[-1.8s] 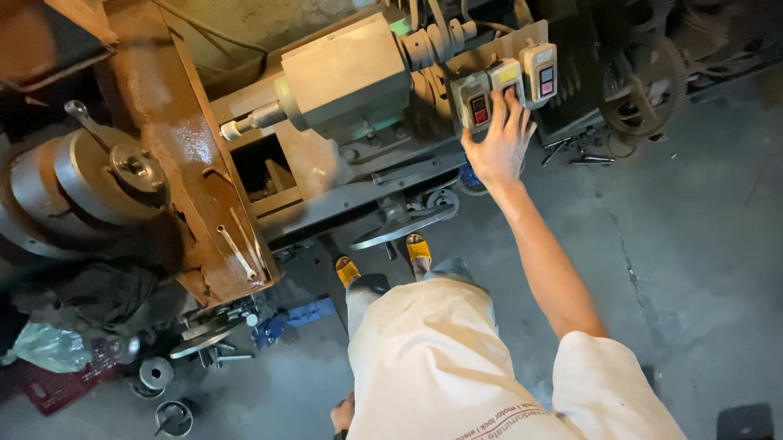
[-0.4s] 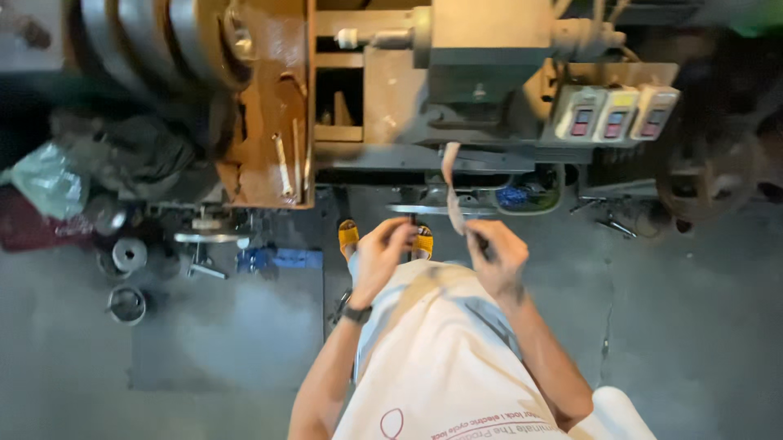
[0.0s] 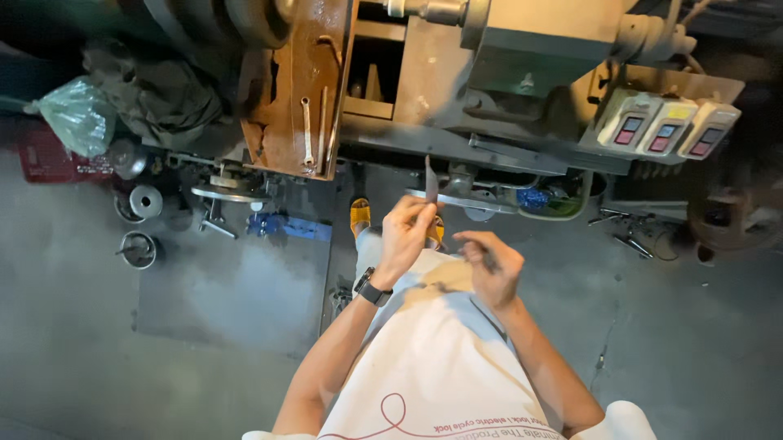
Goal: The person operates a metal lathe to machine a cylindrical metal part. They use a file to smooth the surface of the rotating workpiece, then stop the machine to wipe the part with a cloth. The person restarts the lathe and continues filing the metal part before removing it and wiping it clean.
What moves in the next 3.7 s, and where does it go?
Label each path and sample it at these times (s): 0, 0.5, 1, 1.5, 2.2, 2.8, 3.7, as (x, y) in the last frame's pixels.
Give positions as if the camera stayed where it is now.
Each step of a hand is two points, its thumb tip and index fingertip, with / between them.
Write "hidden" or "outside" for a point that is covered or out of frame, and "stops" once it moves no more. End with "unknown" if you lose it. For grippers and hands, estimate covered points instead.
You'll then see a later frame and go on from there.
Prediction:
strip of emery cloth: (431, 183) (406, 216) (385, 196) (307, 134) (357, 103) (313, 4) (299, 9)
left hand: (433, 205)/(440, 218) (397, 214)/(392, 217) (368, 235)/(362, 216) (262, 237)/(264, 229) (160, 170)/(160, 164) outside outside
right hand: (469, 245)/(460, 238) (409, 222)/(409, 221) (394, 175)/(402, 180) (308, 139)/(306, 137) (350, 94)/(351, 92) (315, 11)/outside (303, 17)/outside

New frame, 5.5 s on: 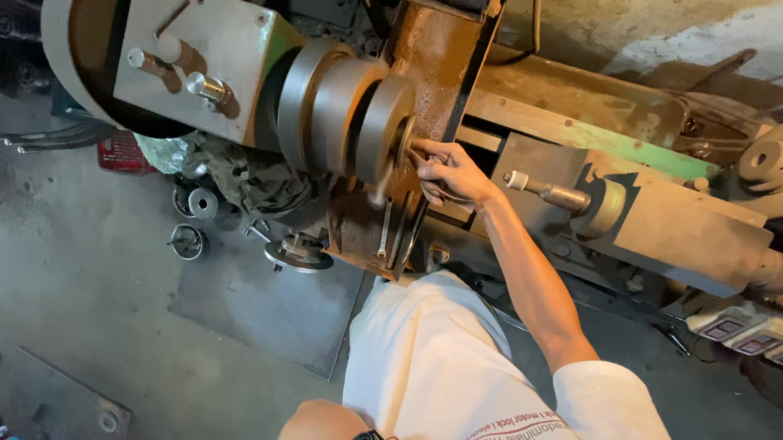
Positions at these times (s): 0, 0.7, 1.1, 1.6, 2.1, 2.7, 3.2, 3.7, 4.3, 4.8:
cigarette: hidden (349, 324) (279, 301) (197, 274) (143, 84) (140, 88) hidden hidden hidden hidden
left hand: (348, 412)/(332, 432) (382, 347)/(343, 304) (348, 384)/(353, 391) (205, 272)/(179, 264) (186, 84)/(117, 68) (191, 83)/(120, 79) unknown

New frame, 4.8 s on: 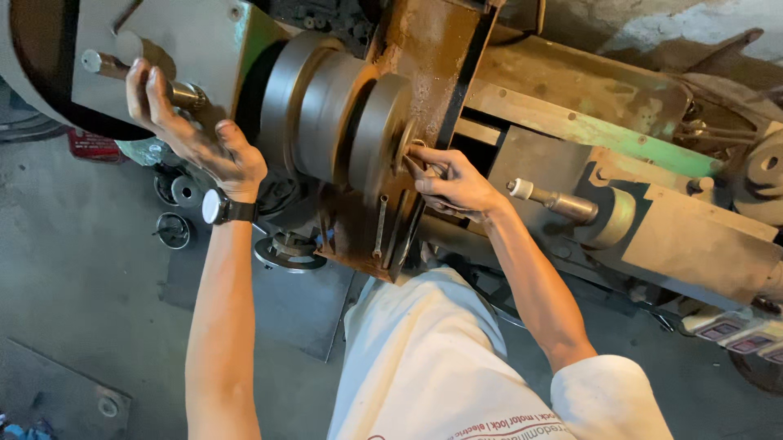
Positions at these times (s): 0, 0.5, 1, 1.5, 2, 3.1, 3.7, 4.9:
left hand: (220, 126)/(156, 69) (218, 124)/(154, 69) (223, 121)/(150, 71) (225, 119)/(151, 72) (231, 113)/(156, 73) (230, 108)/(156, 70) (223, 106)/(157, 70) (207, 113)/(158, 70)

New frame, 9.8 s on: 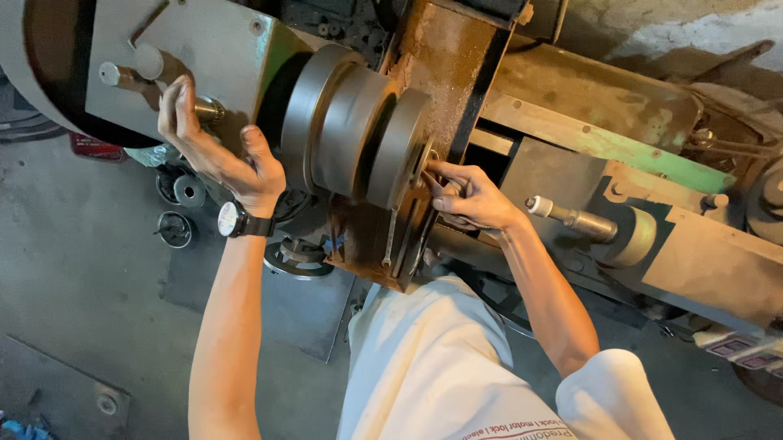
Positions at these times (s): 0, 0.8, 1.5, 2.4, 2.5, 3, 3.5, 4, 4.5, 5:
strip of emery cloth: (433, 185) (432, 184) (433, 185) (432, 185) (431, 184) (436, 185) (441, 186) (606, 334) hidden hidden
left hand: (245, 130)/(186, 86) (243, 128)/(188, 84) (242, 127)/(184, 83) (242, 129)/(184, 85) (240, 127)/(185, 84) (241, 127)/(182, 88) (238, 133)/(180, 96) (224, 117)/(205, 109) unknown
right hand: (437, 204)/(422, 166) (434, 199)/(423, 159) (435, 202)/(420, 162) (433, 201)/(417, 163) (432, 200)/(416, 160) (437, 200)/(422, 162) (437, 205)/(426, 165) (599, 327)/(598, 323) (707, 365)/(707, 357) (683, 297)/(682, 291)

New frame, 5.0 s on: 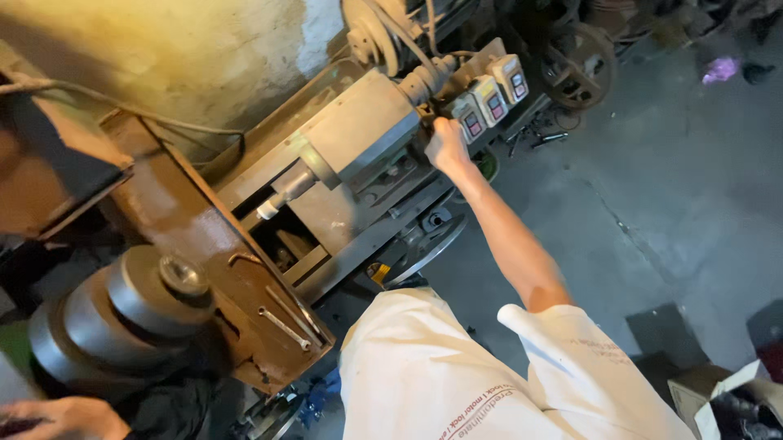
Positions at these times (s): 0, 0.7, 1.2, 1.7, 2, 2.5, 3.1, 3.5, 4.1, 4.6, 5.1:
olive-brown rag: outside outside outside outside outside (301, 379) (318, 271) (293, 278) (282, 283) (276, 276) (286, 276)
round steel lathe chuck: (122, 320) (122, 320) (122, 320) (122, 320) (122, 320) (122, 320) (122, 320) (140, 303) (148, 305) stops
left hand: (28, 406)/outside outside outside outside outside outside (359, 326)/(332, 301) (70, 284)/(45, 281) (107, 355)/(75, 361) (55, 293)/(28, 296) (108, 356)/(70, 366)
right hand: (439, 144)/(438, 142) (367, 297)/(359, 290) (331, 350)/(319, 347) outside outside/(319, 430) (391, 313)/(374, 315) (320, 266)/(305, 238) (267, 270)/(250, 254) (239, 270)/(222, 247) (241, 271)/(224, 253) (243, 266)/(228, 247)

